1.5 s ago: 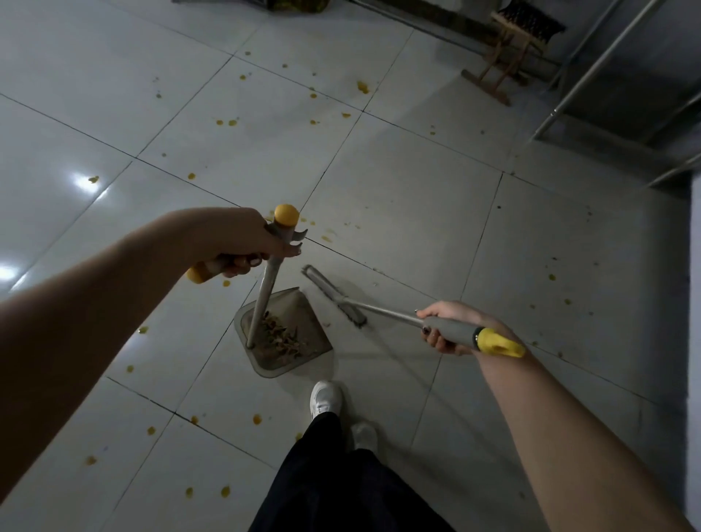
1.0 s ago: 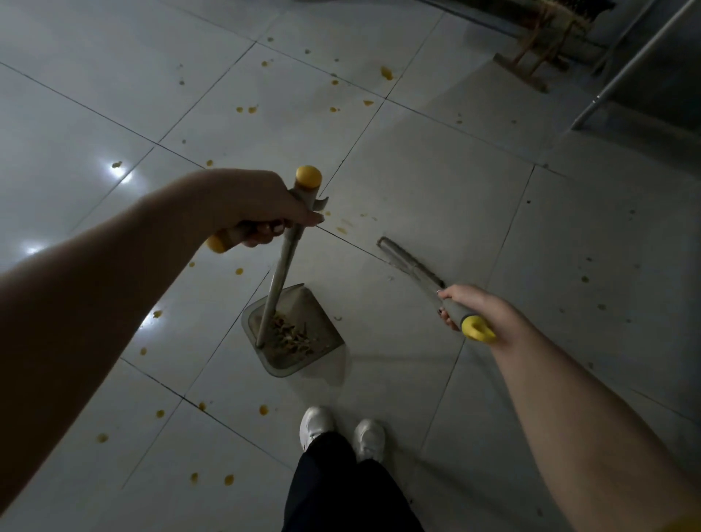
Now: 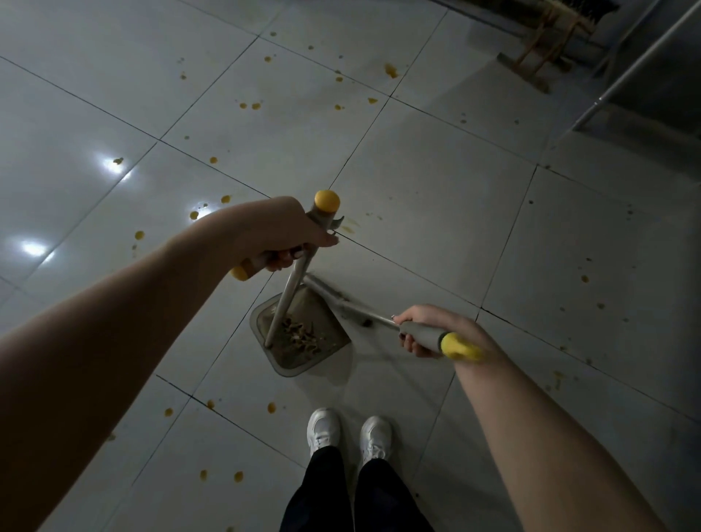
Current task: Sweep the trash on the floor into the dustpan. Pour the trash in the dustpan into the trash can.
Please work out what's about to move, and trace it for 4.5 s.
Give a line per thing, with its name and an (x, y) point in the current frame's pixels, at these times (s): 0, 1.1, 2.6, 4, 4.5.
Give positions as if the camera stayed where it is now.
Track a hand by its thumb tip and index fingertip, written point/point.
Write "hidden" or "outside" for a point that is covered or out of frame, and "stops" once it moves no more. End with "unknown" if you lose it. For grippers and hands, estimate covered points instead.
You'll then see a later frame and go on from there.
long-handled grey dustpan: (296, 327) (278, 360) outside hidden hidden
grey broom with yellow tip: (381, 319) (388, 332) outside hidden hidden
left hand: (338, 242)/(310, 252) (288, 277)/(271, 288) outside/(700, 376) unknown
right hand: (392, 325)/(401, 336) (402, 328)/(412, 351) outside unknown

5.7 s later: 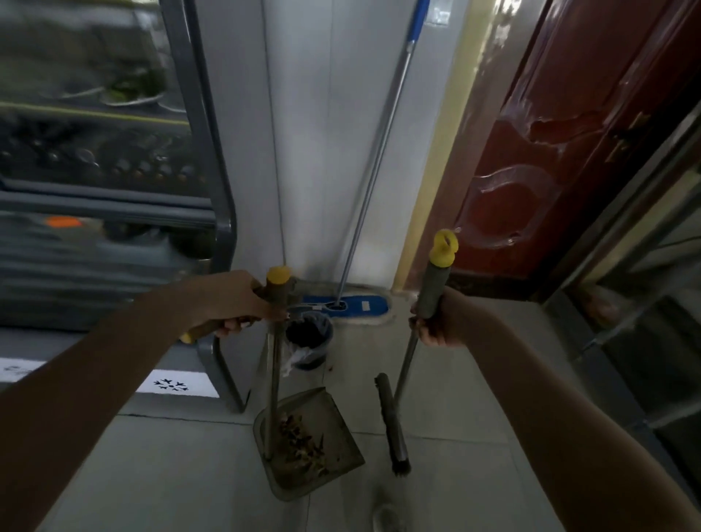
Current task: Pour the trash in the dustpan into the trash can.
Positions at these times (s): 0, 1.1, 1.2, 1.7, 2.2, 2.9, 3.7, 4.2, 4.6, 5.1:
long-handled grey dustpan: (302, 437) (381, 300) (385, 291) (414, 270) (399, 249) (368, 277) (353, 270) (359, 277) (341, 284) (339, 282)
grey broom with yellow tip: (409, 360) (408, 279) (408, 276) (415, 266) (408, 262) (397, 272) (396, 282) (392, 305) (374, 324) (372, 322)
left hand: (280, 316)/(262, 324) (348, 247)/(342, 258) (353, 237)/(341, 252) (361, 221)/(350, 236) (340, 212)/(335, 223) (271, 248)/(270, 261) (254, 232)/(261, 240) (270, 254)/(274, 265) (275, 251)/(264, 269) (245, 274)/(239, 289)
right hand: (417, 300)/(417, 313) (405, 244)/(404, 244) (404, 244)/(406, 242) (415, 239)/(417, 239) (402, 240)/(401, 245) (389, 246)/(391, 248) (381, 256)/(381, 259) (381, 275)/(385, 277) (370, 291)/(371, 294) (372, 291)/(373, 293)

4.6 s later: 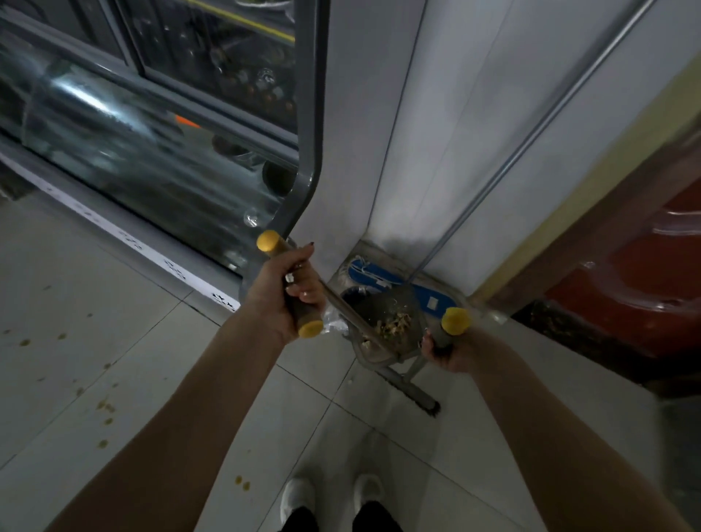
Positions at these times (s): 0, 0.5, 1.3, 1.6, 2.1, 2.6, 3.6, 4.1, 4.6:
long-handled grey dustpan: (383, 326) (383, 320) (345, 310) (337, 309) (339, 312) (343, 314) (334, 317) (340, 315) (350, 304)
grey broom with yellow tip: (417, 366) (414, 364) (400, 353) (387, 353) (389, 359) (389, 358) (383, 365) (390, 358) (399, 360)
left hand: (317, 249)/(293, 270) (273, 265)/(255, 284) (223, 310)/(208, 337) (232, 306)/(219, 331) (242, 320)/(234, 352) (244, 317)/(240, 355) (216, 340)/(217, 367) (241, 295)/(240, 325) (249, 284)/(248, 318)
right hand: (430, 322)/(429, 330) (432, 325)/(431, 331) (416, 325)/(413, 331) (403, 323)/(399, 329) (397, 331)/(395, 339) (395, 340)/(395, 345) (392, 349)/(395, 349) (397, 350)/(398, 350) (408, 351)/(407, 355)

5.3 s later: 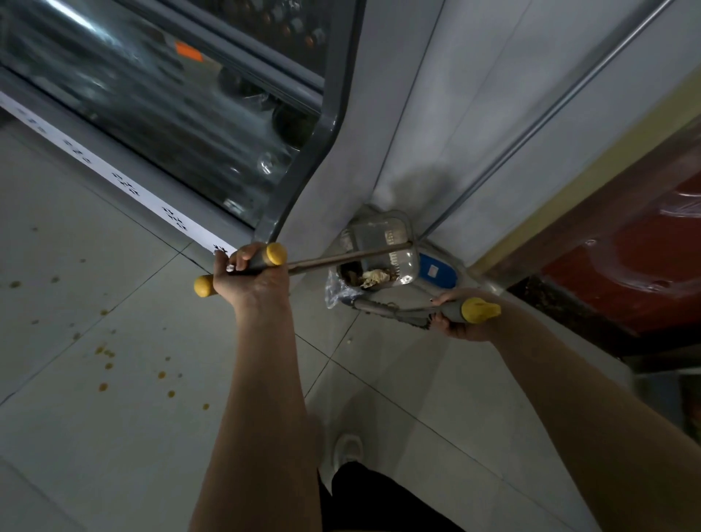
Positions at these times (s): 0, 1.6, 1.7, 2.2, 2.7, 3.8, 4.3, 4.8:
long-handled grey dustpan: (379, 252) (342, 252) (340, 253) (350, 248) (361, 244) (490, 261) (575, 315) (548, 342)
grey broom with yellow tip: (421, 313) (372, 317) (372, 315) (372, 304) (387, 305) (481, 322) (532, 354) (531, 374)
left hand: (226, 244)/(227, 263) (196, 312)/(180, 318) (194, 300)/(176, 311) (206, 277)/(192, 292) (211, 263)/(197, 278) (466, 135)/(465, 142) (625, 118)/(653, 111) (531, 253)/(526, 245)
right hand: (431, 306)/(430, 308) (386, 309)/(386, 315) (385, 308)/(386, 315) (385, 298)/(385, 301) (399, 297)/(401, 301) (490, 307)/(495, 309) (542, 323)/(548, 327) (543, 347)/(547, 351)

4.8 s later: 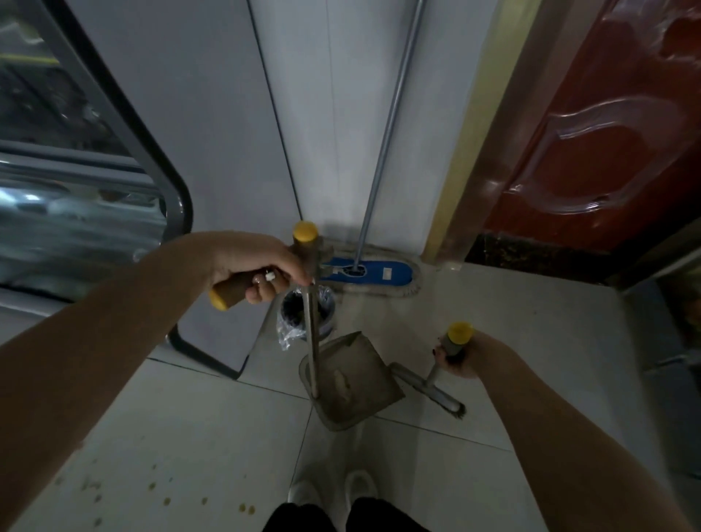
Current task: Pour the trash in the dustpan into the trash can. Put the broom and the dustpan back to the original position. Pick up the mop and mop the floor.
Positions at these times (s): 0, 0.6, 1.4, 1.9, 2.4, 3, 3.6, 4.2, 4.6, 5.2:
long-handled grey dustpan: (346, 377) (286, 349) (238, 323) (237, 319) (224, 319) (226, 298) (223, 292) (251, 291) stops
grey broom with yellow tip: (434, 374) (386, 355) (342, 337) (324, 327) (289, 319) (257, 290) (245, 284) (254, 289) stops
left hand: (303, 293)/(293, 289) (259, 302)/(252, 304) (208, 277)/(199, 281) (198, 262)/(196, 263) (158, 262)/(165, 246) (171, 257)/(167, 236) (169, 257)/(172, 236) (182, 181)/(189, 161) (256, 60)/(255, 38) outside
right hand: (440, 340)/(439, 345) (391, 316)/(385, 320) (337, 301)/(329, 302) (320, 293)/(310, 290) (278, 274)/(266, 268) (221, 243)/(220, 260) (209, 239)/(209, 255) (226, 169)/(231, 177) (318, 59)/(331, 62) outside/(477, 1)

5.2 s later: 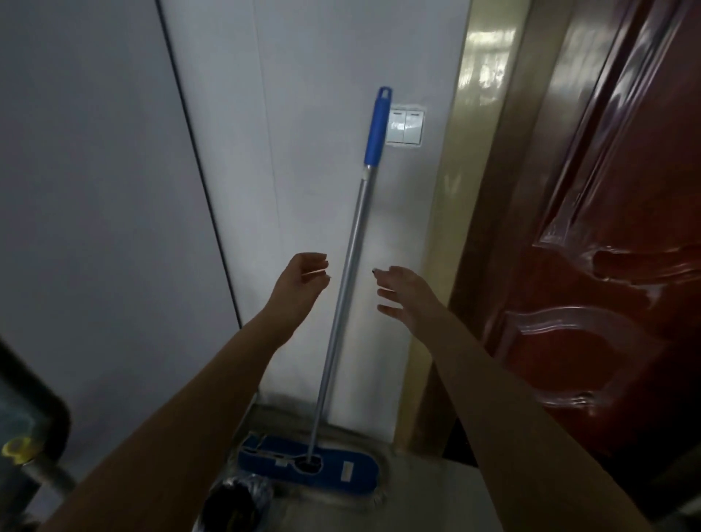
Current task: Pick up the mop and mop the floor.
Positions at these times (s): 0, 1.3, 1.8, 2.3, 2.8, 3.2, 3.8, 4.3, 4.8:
blue flat mop: (346, 285) (348, 252) (324, 245) (330, 230) (388, 229) (405, 255) (367, 460) hidden hidden
left hand: (324, 278)/(325, 258) (349, 252)/(350, 261) (325, 237)/(328, 240) (332, 214)/(338, 221) (400, 216)/(403, 226) (423, 230)/(417, 242) (390, 423)/(383, 429) unknown
right hand: (372, 271)/(382, 268) (345, 213)/(339, 230) (318, 189)/(316, 214) (319, 159)/(319, 189) (396, 153)/(393, 189) (414, 157)/(413, 200) (332, 326)/(377, 433) unknown

